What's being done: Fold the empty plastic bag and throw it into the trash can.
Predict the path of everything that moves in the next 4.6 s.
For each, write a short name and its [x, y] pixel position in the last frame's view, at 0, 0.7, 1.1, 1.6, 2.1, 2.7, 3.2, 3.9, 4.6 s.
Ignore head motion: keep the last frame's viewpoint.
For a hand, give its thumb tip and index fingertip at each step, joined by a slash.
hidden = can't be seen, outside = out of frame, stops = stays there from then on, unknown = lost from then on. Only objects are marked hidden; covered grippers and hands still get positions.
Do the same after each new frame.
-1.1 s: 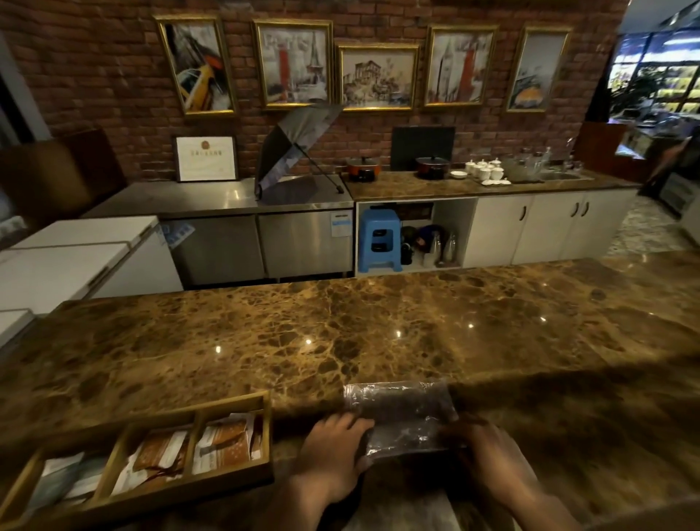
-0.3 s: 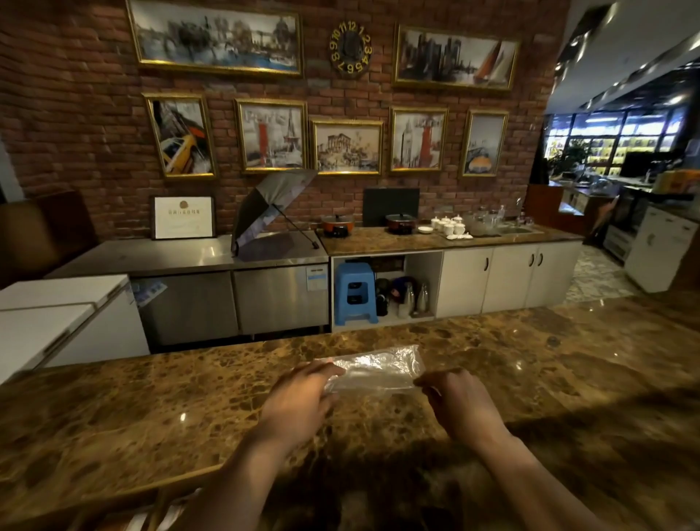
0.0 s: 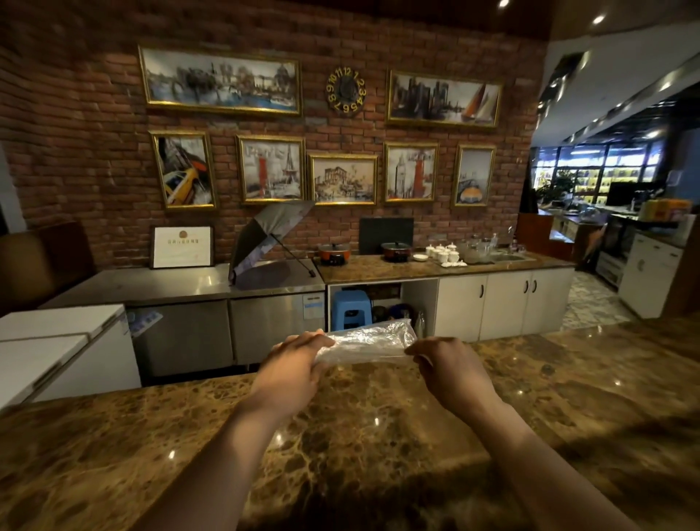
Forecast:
clear plastic bag: [370, 344] [358, 319] [279, 332] outside outside hidden hidden hidden hidden
left hand: [326, 355]/[335, 335] [308, 337]/[320, 315] [226, 358]/[239, 324] outside outside unknown
right hand: [419, 356]/[403, 346] [411, 335]/[394, 325] [335, 338]/[320, 329] [34, 397]/[11, 391] outside unknown

